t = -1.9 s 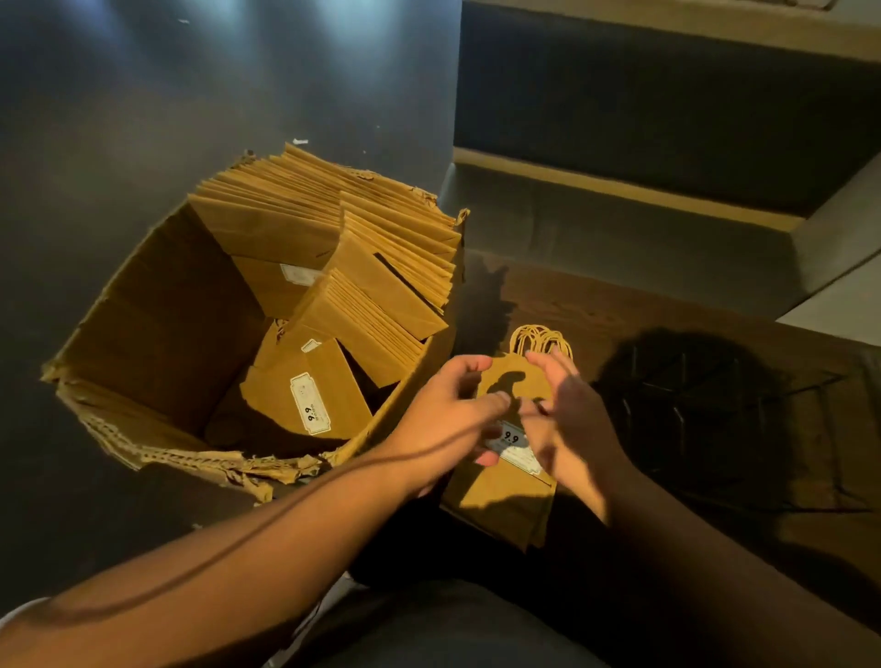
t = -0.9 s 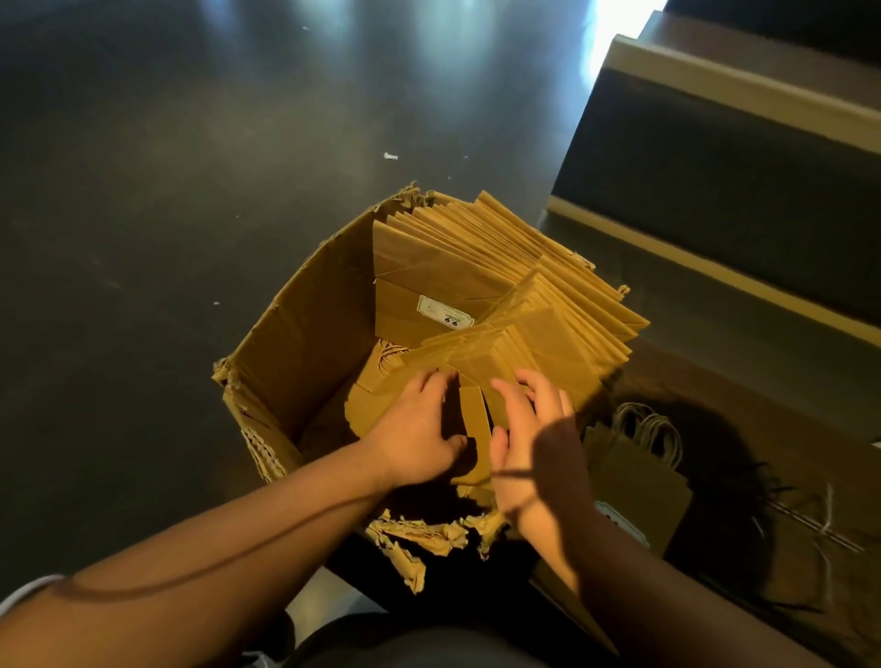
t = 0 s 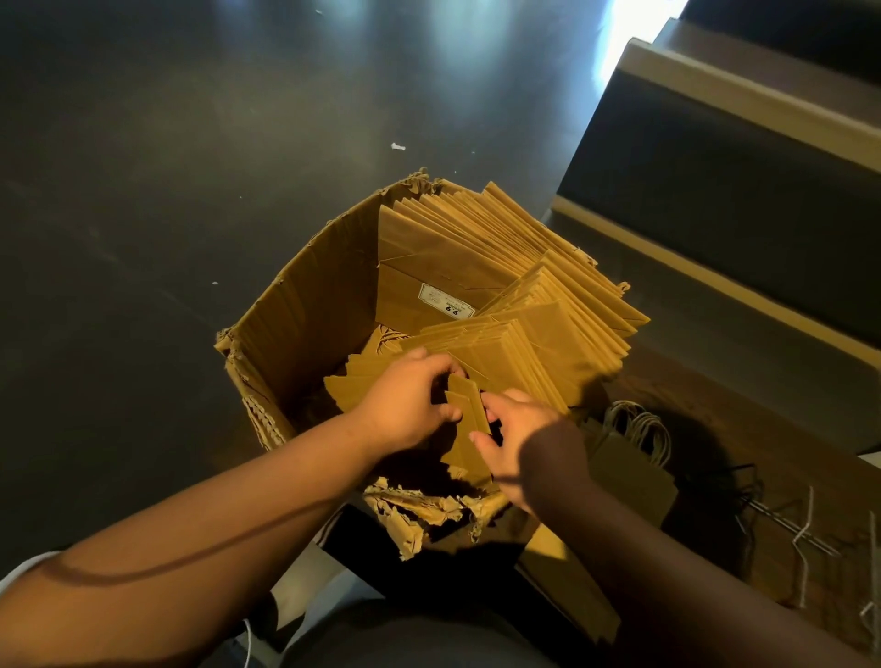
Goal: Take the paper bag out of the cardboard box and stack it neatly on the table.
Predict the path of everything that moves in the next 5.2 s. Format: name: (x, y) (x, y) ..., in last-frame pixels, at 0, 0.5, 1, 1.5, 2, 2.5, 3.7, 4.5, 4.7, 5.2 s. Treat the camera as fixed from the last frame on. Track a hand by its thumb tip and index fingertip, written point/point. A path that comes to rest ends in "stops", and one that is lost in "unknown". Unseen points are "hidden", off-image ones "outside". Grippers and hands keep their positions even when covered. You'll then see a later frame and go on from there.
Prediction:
bunch of brown paper bags: (447, 420) (458, 414) (456, 408) (569, 321) (748, 377) (812, 496) outside (836, 589) (802, 574) (808, 579)
metal wire rack: (805, 544) (805, 544) (805, 544) (805, 544) (805, 544) (805, 544) outside outside stops
left hand: (461, 412)/(464, 370) (471, 394)/(468, 370) (475, 395)/(473, 368) (520, 342)/(515, 313) (713, 391)/(708, 363) (761, 493)/(758, 462) outside (724, 539)/(741, 538) (661, 514)/(681, 505) (634, 494)/(646, 476)
right hand: (469, 424)/(476, 399) (494, 432)/(498, 385) (480, 399)/(494, 383) (654, 361)/(650, 347) (784, 500)/(788, 469) (854, 611)/outside outside (826, 611)/(813, 568) (804, 599)/(791, 558) (814, 604)/(815, 578)

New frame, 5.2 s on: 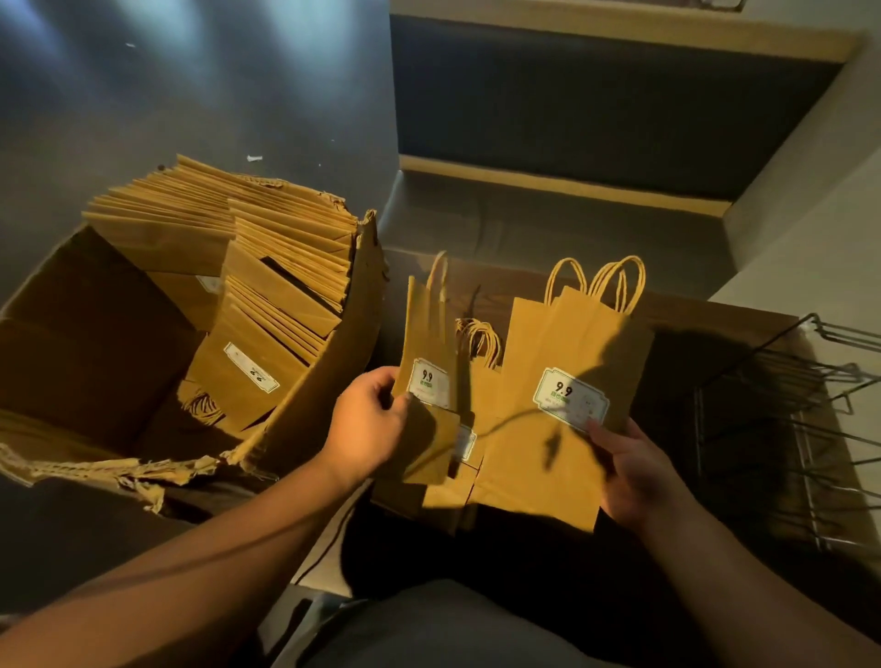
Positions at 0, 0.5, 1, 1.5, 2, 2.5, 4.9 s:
stack of brown paper bags: (454, 441) (454, 441) (454, 441) (454, 441) (454, 441) (454, 441) (462, 413)
bunch of brown paper bags: (562, 406) (562, 413) (536, 421) (520, 428) (564, 426) (446, 433) hidden
left hand: (410, 392)/(419, 373) (468, 464)/(466, 455) (412, 412)/(423, 393) (502, 449)/(519, 437) (415, 439)/(404, 402) (386, 435)/(373, 424) (406, 435)/(408, 405)
right hand: (584, 426)/(580, 404) (581, 434)/(575, 412) (565, 442)/(556, 421) (520, 433)/(513, 420) (565, 445)/(545, 435) (487, 466)/(507, 442) unknown

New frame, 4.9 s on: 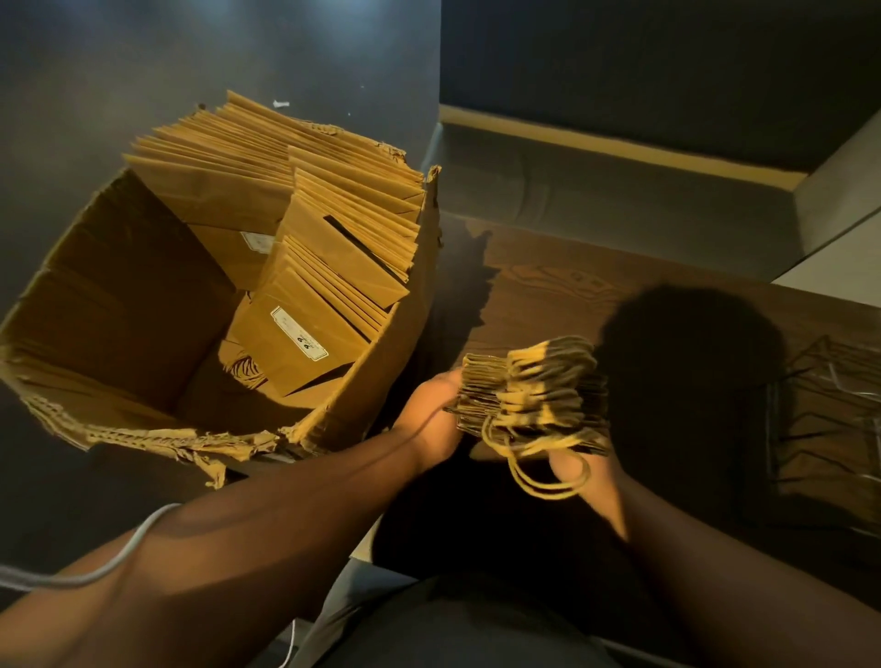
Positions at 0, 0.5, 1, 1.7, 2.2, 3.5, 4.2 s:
stack of brown paper bags: (530, 399) (497, 398) (479, 397) stops
bunch of brown paper bags: (299, 331) (299, 331) (299, 331) (299, 331) (303, 326) (293, 218) (569, 296)
left hand: (461, 416)/(462, 383) (460, 405)/(445, 387) (469, 351)/(476, 333) (268, 299)/(268, 270) (295, 319)/(277, 258) (266, 287)/(268, 300) (506, 298)/(544, 282)

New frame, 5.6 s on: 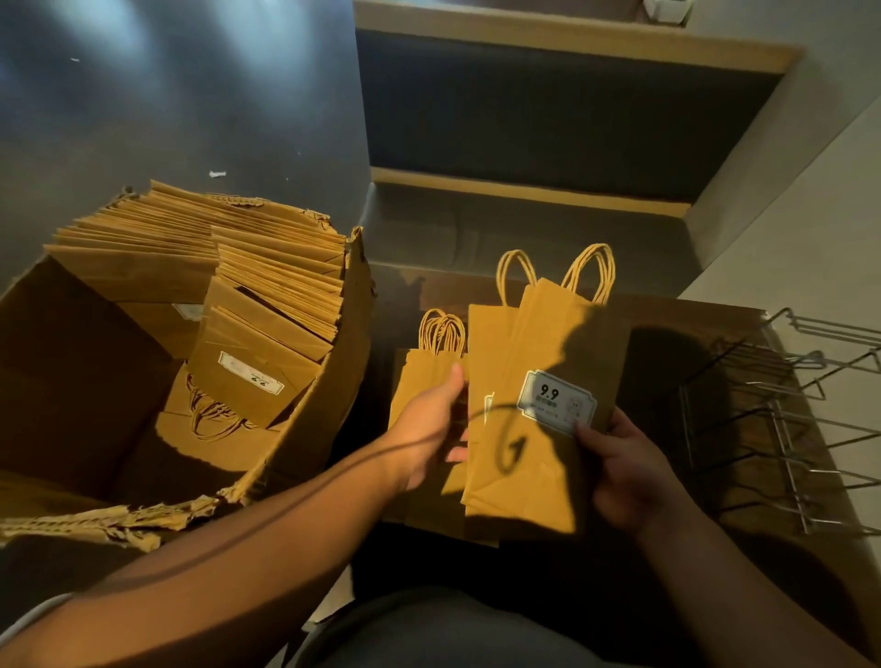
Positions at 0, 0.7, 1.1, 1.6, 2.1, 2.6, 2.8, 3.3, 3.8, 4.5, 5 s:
stack of brown paper bags: (429, 427) (429, 427) (429, 427) (429, 427) (429, 427) (438, 440) (439, 429) (430, 425) (398, 447) stops
bunch of brown paper bags: (544, 406) (555, 431) (540, 433) (535, 426) (498, 461) (457, 432) (445, 426) (432, 422) hidden hidden hidden
left hand: (469, 370)/(493, 404) (444, 470)/(461, 432) (473, 425)/(482, 421) (476, 413)/(470, 418) (425, 440)/(424, 411) (419, 449)/(396, 420) (408, 447)/(385, 413) (405, 449)/(381, 408) (356, 382)/(357, 344) (183, 343)/(213, 348) (197, 340)/(201, 346)
right hand: (571, 426)/(564, 398) (580, 445)/(573, 419) (566, 449)/(561, 422) (573, 444)/(559, 419) (521, 485)/(515, 462) (484, 454)/(497, 428) (462, 442)/(490, 416) (453, 441)/(472, 408) (366, 362)/(346, 313) (254, 390)/(251, 324) (244, 394)/(244, 295)

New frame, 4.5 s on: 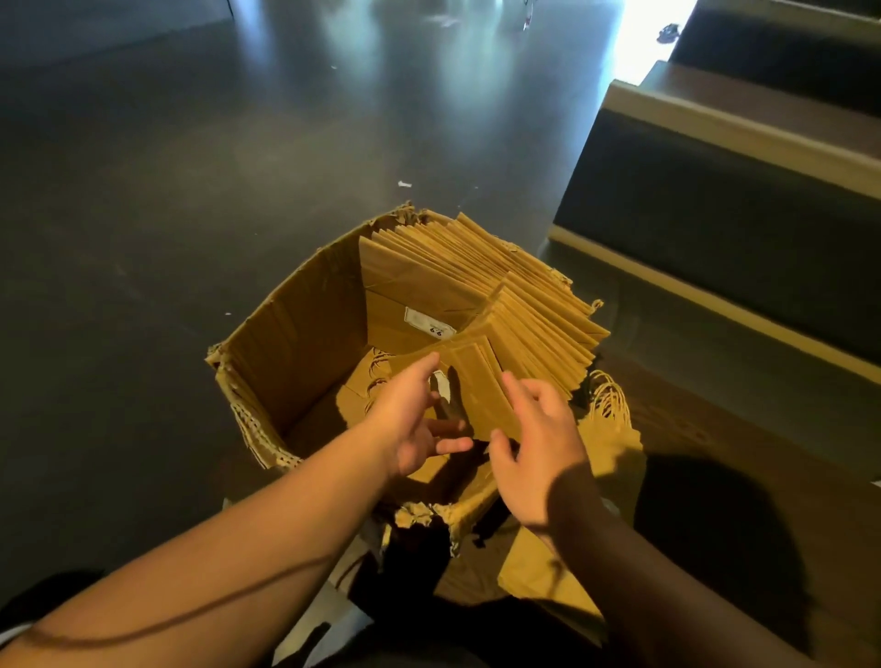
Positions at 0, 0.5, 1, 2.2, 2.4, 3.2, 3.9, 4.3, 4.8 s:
bunch of brown paper bags: (454, 386) (458, 389) (457, 394) (625, 367) (688, 440) (758, 563) (740, 588) (713, 567) (702, 571)
left hand: (441, 356)/(453, 367) (454, 358)/(454, 365) (445, 381)/(463, 380) (586, 364)/(597, 311) (662, 414)/(701, 390) (620, 493)/(651, 465) (721, 538)/(741, 569) (595, 482)/(612, 505) (623, 514)/(611, 466)
right hand: (490, 424)/(506, 364) (478, 424)/(519, 339) (478, 423)/(478, 374) (763, 427)/(720, 377) (758, 467)/(750, 438) (844, 606)/(838, 573) (815, 626)/(803, 591) (778, 595)/(773, 568) (766, 602)/(761, 575)

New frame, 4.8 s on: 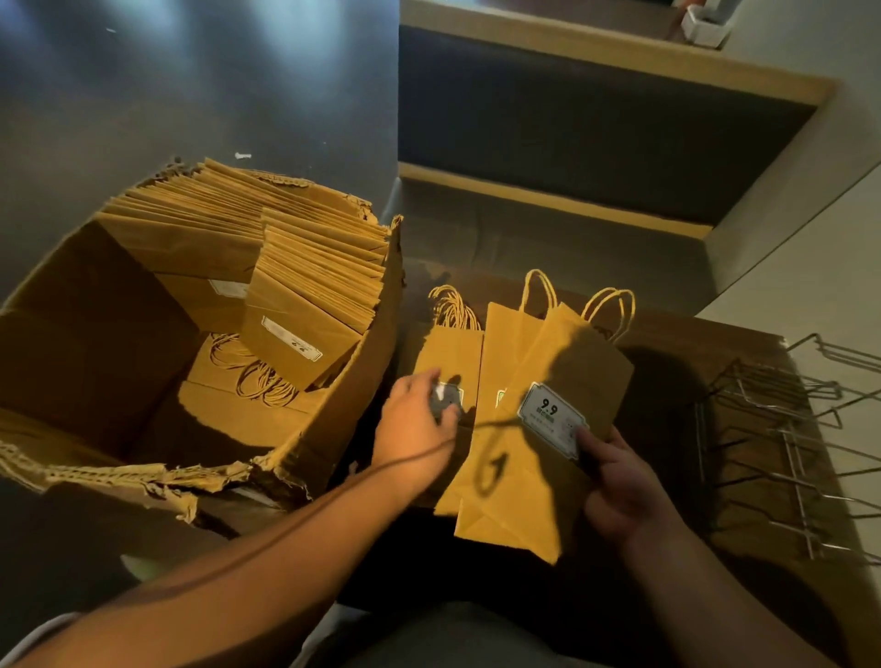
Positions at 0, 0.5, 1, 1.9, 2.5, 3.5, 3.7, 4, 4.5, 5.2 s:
stack of brown paper bags: (447, 406) (447, 406) (447, 406) (431, 408) (405, 422) stops
bunch of brown paper bags: (544, 427) (504, 424) (548, 438) (442, 408) hidden hidden hidden hidden hidden hidden
bunch of brown paper bags: (293, 335) (293, 335) (293, 335) (293, 335) (293, 335) (286, 322) (285, 324) (283, 329) (199, 309) (469, 267)
left hand: (457, 403)/(443, 366) (470, 398)/(487, 406) (439, 418)/(422, 374) (428, 370)/(400, 355) (297, 323)/(309, 314) (305, 311)/(270, 306) (306, 312)/(270, 305) (302, 307)/(265, 307) (179, 306)/(89, 233) (368, 277)/(400, 272)
right hand: (574, 429)/(568, 410) (528, 434)/(522, 410) (568, 439)/(547, 426) (464, 400)/(484, 360) (336, 330)/(330, 291) (314, 369)/(309, 321) (310, 373)/(308, 324) (296, 375)/(289, 337) (299, 306)/(291, 310) (502, 283)/(492, 268)

